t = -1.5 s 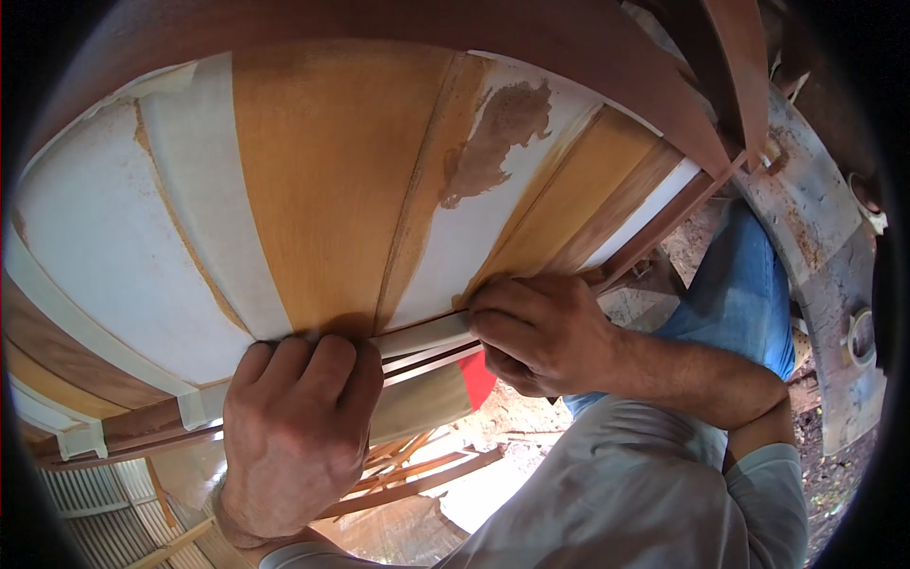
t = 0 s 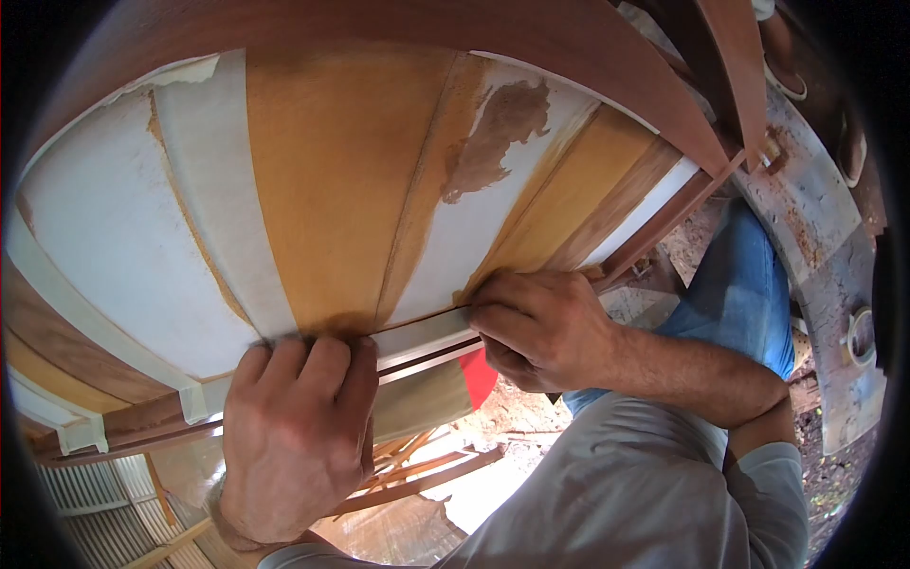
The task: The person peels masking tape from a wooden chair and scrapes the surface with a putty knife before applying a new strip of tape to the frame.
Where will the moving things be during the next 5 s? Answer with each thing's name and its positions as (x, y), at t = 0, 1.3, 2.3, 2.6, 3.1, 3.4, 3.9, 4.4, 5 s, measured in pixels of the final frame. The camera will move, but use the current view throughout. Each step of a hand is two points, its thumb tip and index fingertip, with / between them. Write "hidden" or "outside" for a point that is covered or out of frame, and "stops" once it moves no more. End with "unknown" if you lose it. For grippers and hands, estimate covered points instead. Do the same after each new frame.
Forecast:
short strip of masking tape: (422, 337) (409, 340) (411, 334) (412, 334) (424, 332) (436, 326) (446, 319) (367, 350) (363, 347)
left hand: (350, 390)/(364, 354) (362, 392)/(363, 374) (390, 375)/(381, 340) (403, 379)/(381, 341) (421, 378)/(405, 336) (432, 376)/(421, 330) (445, 376)/(440, 325) (476, 368)/(468, 337) (579, 397)/(560, 385)
right hand: (498, 334)/(482, 320) (505, 320)/(497, 318) (496, 324)/(487, 315) (497, 322)/(487, 316) (498, 324)/(485, 316) (500, 323)/(486, 314) (502, 323)/(486, 314) (535, 322)/(519, 319) (575, 285)/(582, 259)

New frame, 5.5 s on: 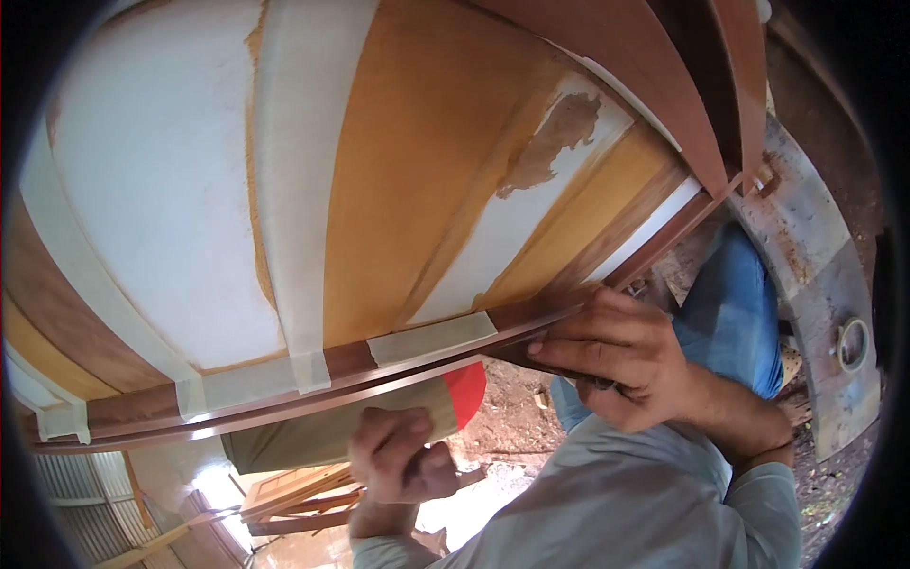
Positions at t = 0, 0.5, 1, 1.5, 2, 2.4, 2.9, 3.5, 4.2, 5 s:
dark metal putty knife blade: (537, 357) (468, 358) (449, 366) (433, 372) (490, 382) (534, 416) (547, 389) (515, 418) (541, 388) (523, 407)
left hand: (443, 438)/(424, 421) (380, 428)/(378, 409) (383, 424)/(381, 406) (384, 424)/(382, 404) (393, 431)/(386, 413) (436, 420)/(443, 414) (424, 375)/(430, 349) (438, 345)/(430, 319) (416, 365)/(427, 332) (367, 373)/(386, 333)
right hand: (573, 383)/(541, 354) (505, 392)/(470, 345) (488, 408)/(451, 357) (466, 419)/(434, 365) (537, 424)/(499, 384) (573, 400)/(496, 328) (572, 365)/(516, 314) (465, 340)/(468, 327) (518, 333)/(512, 321) (494, 344)/(480, 326)

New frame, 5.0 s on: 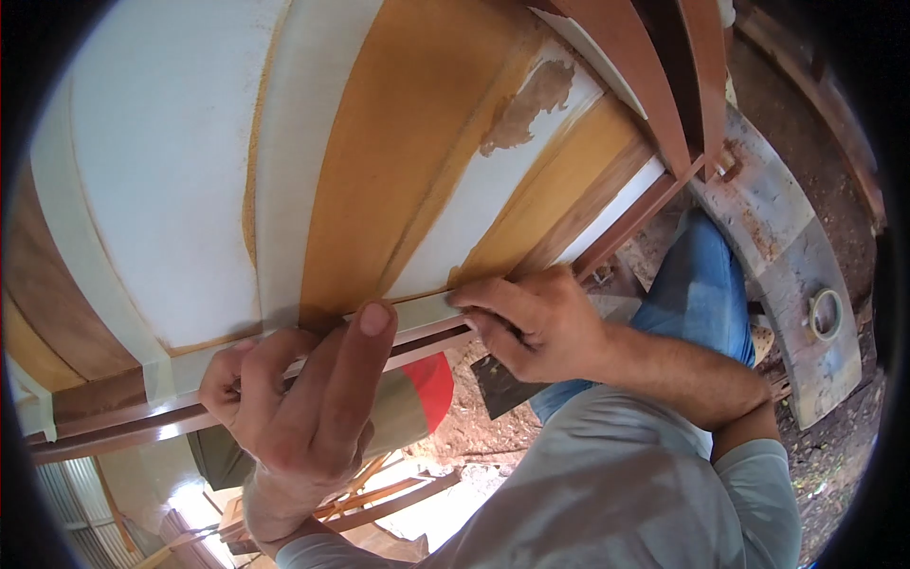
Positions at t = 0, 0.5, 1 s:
dark metal putty knife blade: (506, 381) (521, 420) (558, 375)
left hand: (346, 347)/(369, 294) (350, 348)/(348, 299) (331, 370)/(347, 312)
right hand: (472, 320)/(457, 300) (477, 349)/(428, 297) (540, 303)/(526, 281)

